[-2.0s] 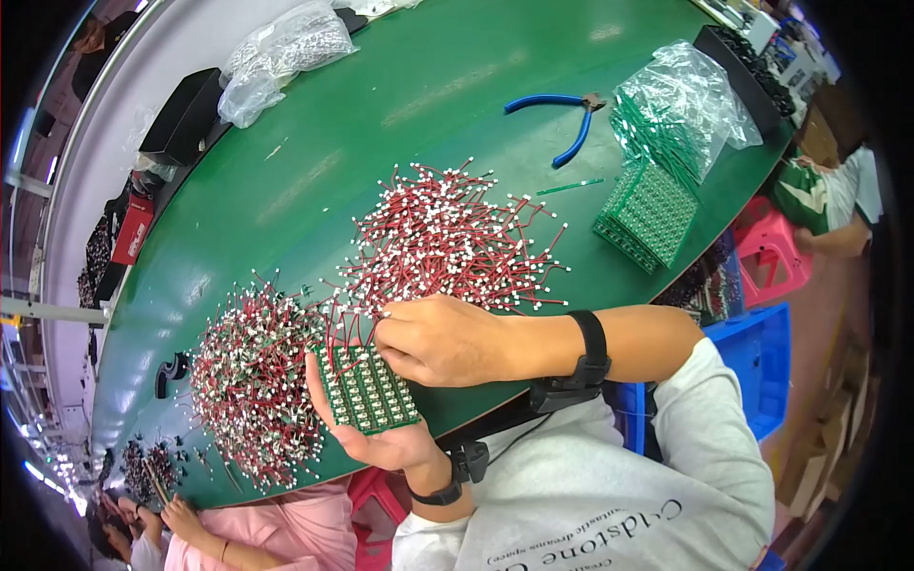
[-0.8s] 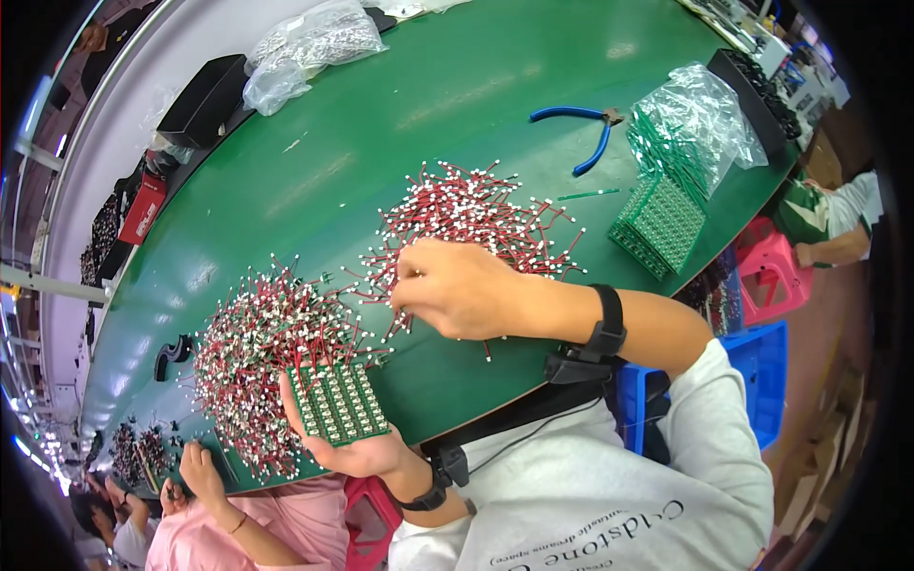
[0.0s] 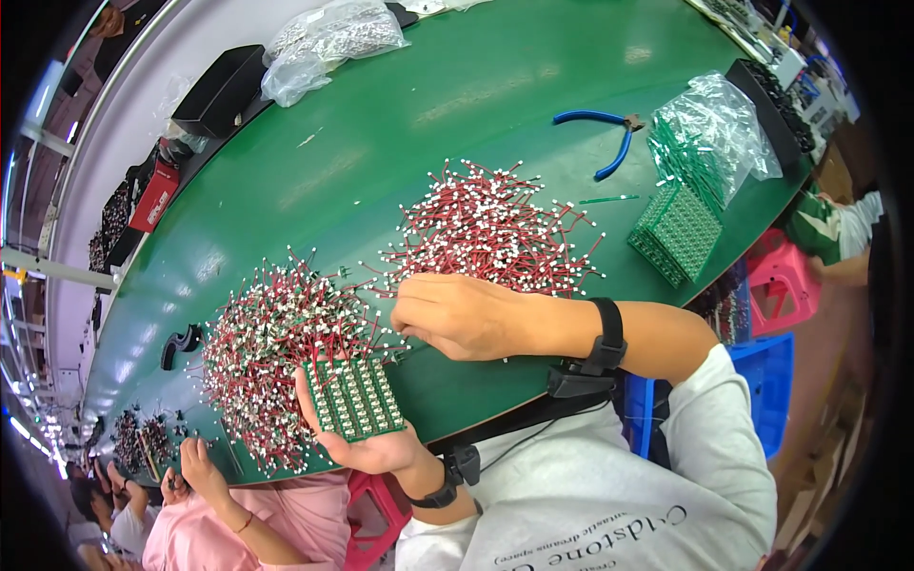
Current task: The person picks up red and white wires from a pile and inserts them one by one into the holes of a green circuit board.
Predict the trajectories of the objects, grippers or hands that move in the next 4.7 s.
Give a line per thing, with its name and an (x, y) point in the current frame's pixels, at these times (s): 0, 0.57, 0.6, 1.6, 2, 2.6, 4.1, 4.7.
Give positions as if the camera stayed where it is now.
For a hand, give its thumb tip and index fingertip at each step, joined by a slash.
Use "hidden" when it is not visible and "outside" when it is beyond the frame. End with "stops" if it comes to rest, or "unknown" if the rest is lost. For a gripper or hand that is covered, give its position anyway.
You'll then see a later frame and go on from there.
green circuit board: (353, 398) (394, 386) (396, 386) (405, 380) (406, 379) (401, 374) (358, 382) (383, 361)
red wire with white connectors: (396, 334) (394, 358) (394, 358) (400, 352) (401, 353) (408, 348) hidden hidden
left hand: (314, 436)/(298, 370) (358, 425)/(337, 348) (363, 424)/(339, 347) (386, 408)/(365, 336) (387, 406)/(359, 340) (423, 391)/(369, 341) (360, 391)/(324, 350) (404, 360)/(381, 339)
right hand: (413, 337)/(409, 329) (405, 367)/(401, 353) (405, 366)/(401, 352) (413, 352)/(413, 342) (409, 353)/(408, 344) (407, 345)/(412, 338) (401, 318)/(395, 308) (407, 345)/(413, 333)

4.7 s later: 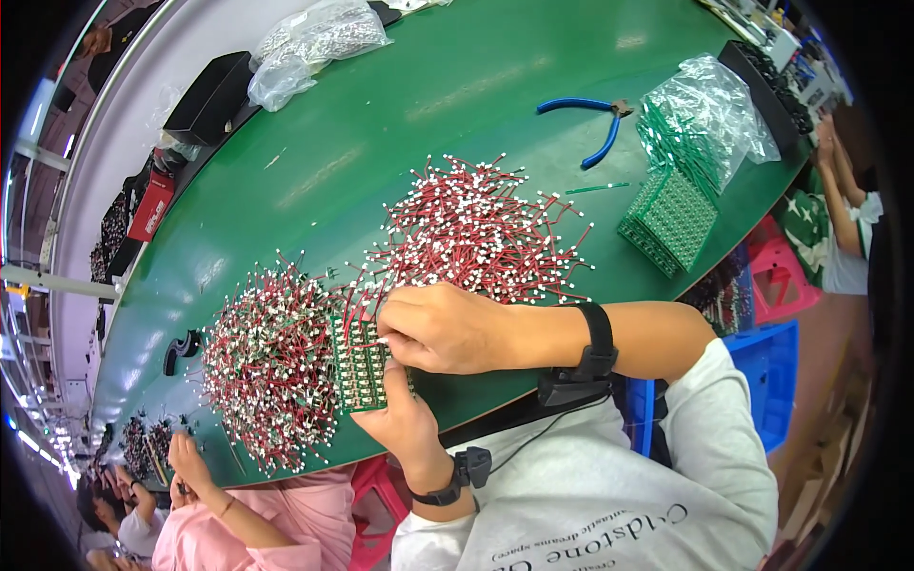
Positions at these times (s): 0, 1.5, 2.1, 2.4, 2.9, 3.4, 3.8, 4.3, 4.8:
green circuit board: (371, 361) (333, 389) (346, 376) (358, 371) (366, 368) (370, 372) (330, 385) (334, 384) (357, 371)
red wire with white connectors: hidden hidden (361, 326) (381, 338) (379, 340) (377, 350) hidden hidden hidden
left hand: (392, 359)/(369, 339) (355, 384)/(319, 364) (365, 372)/(338, 348) (376, 367)/(347, 346) (385, 360)/(360, 343) (393, 367)/(359, 347) (349, 375)/(316, 363) (350, 375)/(319, 361) (377, 366)/(347, 343)
right hand: (392, 345)/(397, 333) (419, 320)/(412, 315) (394, 332)/(381, 325) (395, 345)/(394, 332) (399, 351)/(399, 335) (402, 352)/(394, 334) (398, 297)/(397, 284) (385, 317)/(379, 309) (387, 339)/(383, 328)

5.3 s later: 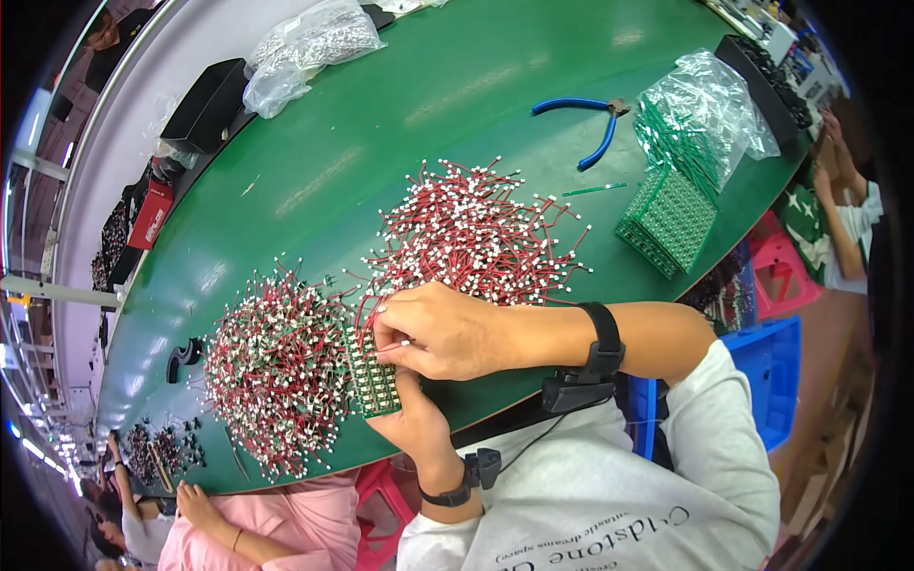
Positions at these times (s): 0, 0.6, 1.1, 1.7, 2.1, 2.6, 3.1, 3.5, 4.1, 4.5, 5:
green circuit board: (378, 371) (378, 368) (382, 370) (343, 387) (327, 394) (349, 380) (366, 370) (374, 369) (374, 372) (331, 388) (333, 387)
red wire with white connectors: hidden hidden hidden hidden (378, 315) (372, 331) (370, 353) (389, 343) (394, 348) hidden hidden
left hand: (403, 358)/(382, 337) (399, 358)/(383, 340) (405, 364)/(375, 341) (360, 382)/(329, 364) (348, 389)/(312, 370) (366, 374)/(339, 355) (387, 363)/(371, 345) (392, 359)/(381, 341) (394, 365)/(382, 348) (352, 378)/(322, 364) (349, 380)/(319, 366)
right hand: (387, 357)/(391, 344) (391, 356)/(391, 343) (399, 352)/(392, 339) (397, 324)/(391, 305) (404, 309)/(396, 303) (390, 338)/(387, 327) (391, 358)/(394, 342) (392, 355)/(399, 339) (388, 350)/(394, 335) (399, 291)/(394, 280) (386, 316)/(389, 308)

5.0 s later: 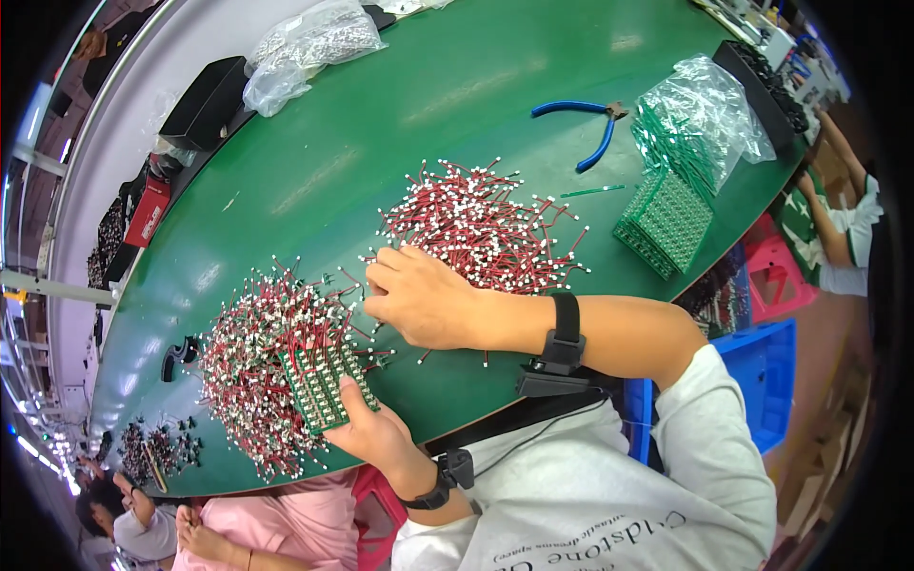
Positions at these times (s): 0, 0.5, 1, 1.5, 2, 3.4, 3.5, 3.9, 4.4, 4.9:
green circuit board: (330, 387) (343, 373) (358, 373) (367, 365) (364, 368) (322, 392) (324, 391) (340, 382) (368, 369) (374, 367)
red wire with white connectors: hidden (367, 324) (377, 333) (377, 342) (372, 345) hidden hidden hidden hidden hidden
red wire with white connectors: hidden hidden hidden hidden hidden hidden hidden (378, 403) (374, 356) (385, 353)
left hand: (346, 379)/(315, 365) (362, 369)/(333, 347) (383, 374)/(345, 343) (400, 382)/(370, 347) (394, 382)/(366, 351) (345, 410)/(309, 381) (349, 409)/(312, 377) (361, 389)/(343, 360) (400, 373)/(377, 346) (401, 365)/(382, 342)
right hand: (384, 316)/(387, 307) (384, 325)/(379, 316) (391, 353)/(398, 345) (399, 355)/(399, 345) (401, 355)/(398, 346) (420, 361)/(411, 355) (416, 364)/(407, 356) (393, 404)/(387, 392) (388, 360)/(385, 349) (391, 361)/(396, 350)

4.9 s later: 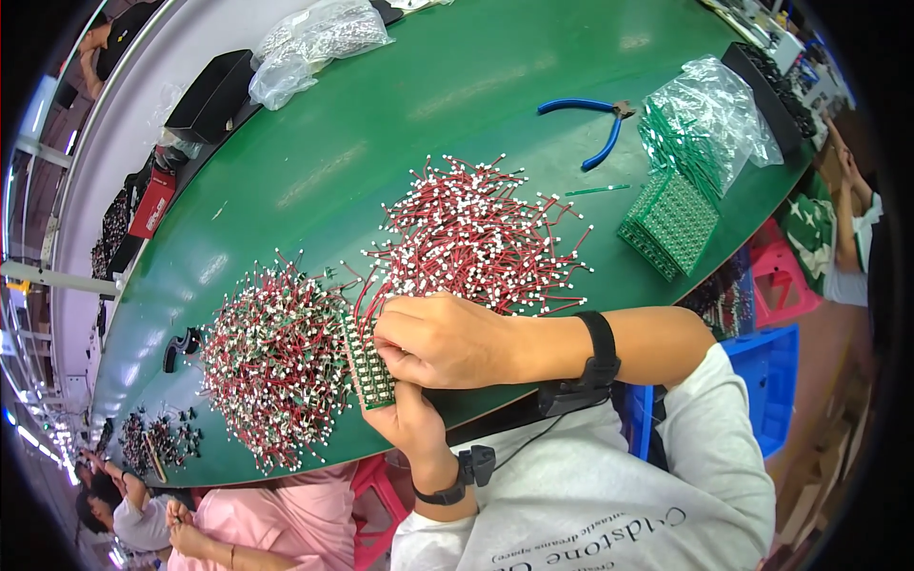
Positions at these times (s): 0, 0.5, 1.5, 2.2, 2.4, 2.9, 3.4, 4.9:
green circuit board: (374, 361) (377, 362) (324, 387) (324, 388) (329, 385) (339, 377) (346, 378) (374, 372)
red wire with white connectors: hidden hidden hidden (379, 293) (380, 298) (370, 322) (373, 368) (384, 365)
left hand: (401, 360)/(383, 337) (404, 374)/(358, 336) (356, 402)/(317, 366) (355, 402)/(315, 366) (362, 399)/(315, 361) (371, 392)/(330, 352) (380, 384)/(348, 354) (400, 370)/(352, 348)
right hand: (391, 355)/(397, 344) (393, 355)/(398, 344) (406, 306)/(403, 295) (393, 298)/(375, 285) (391, 299)/(380, 286) (392, 325)/(376, 320) (396, 368)/(381, 359) (400, 375)/(400, 362)

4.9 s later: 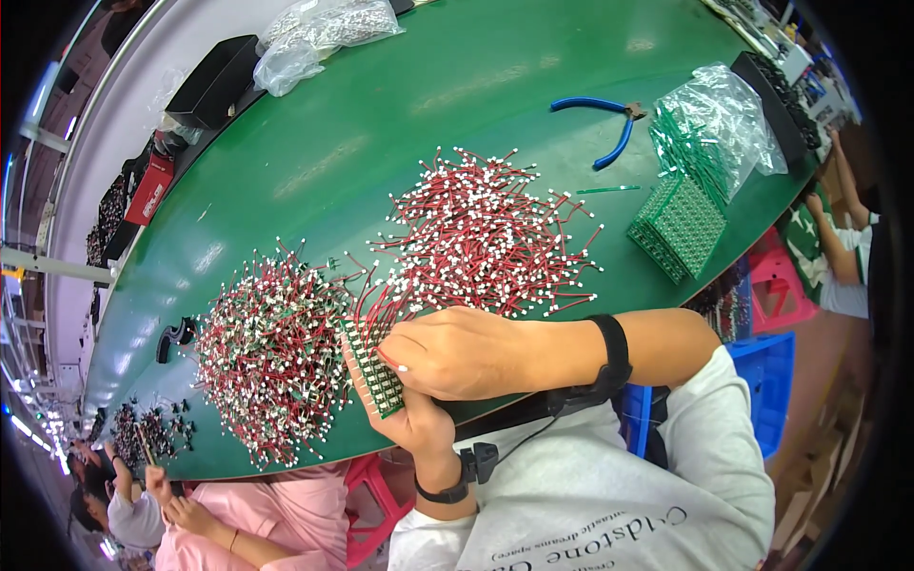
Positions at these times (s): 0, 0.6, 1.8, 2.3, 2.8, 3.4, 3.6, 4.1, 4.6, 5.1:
green circuit board: (377, 367) (378, 365) (344, 370) (344, 370) (366, 366) (372, 364) (373, 363) (379, 359) (358, 362) (327, 379)
red wire with white connectors: hidden hidden (380, 350) (384, 377) (387, 357) (409, 352) (392, 332) (394, 327) hidden hidden
left hand: (404, 365)/(355, 341) (410, 367)/(345, 337) (378, 387)/(347, 352) (375, 387)/(346, 350) (405, 377)/(379, 347) (411, 374)/(385, 340) (412, 374)/(377, 338) (410, 378)/(359, 338) (392, 385)/(356, 344) (358, 400)/(321, 367)
right hand: (406, 371)/(407, 357) (409, 364)/(411, 350) (393, 358)/(385, 345) (402, 376)/(391, 366) (400, 356)/(395, 345) (402, 361)/(402, 346) (402, 357)/(401, 344) (409, 357)/(408, 344) (397, 335)/(391, 322) (405, 331)/(397, 323)

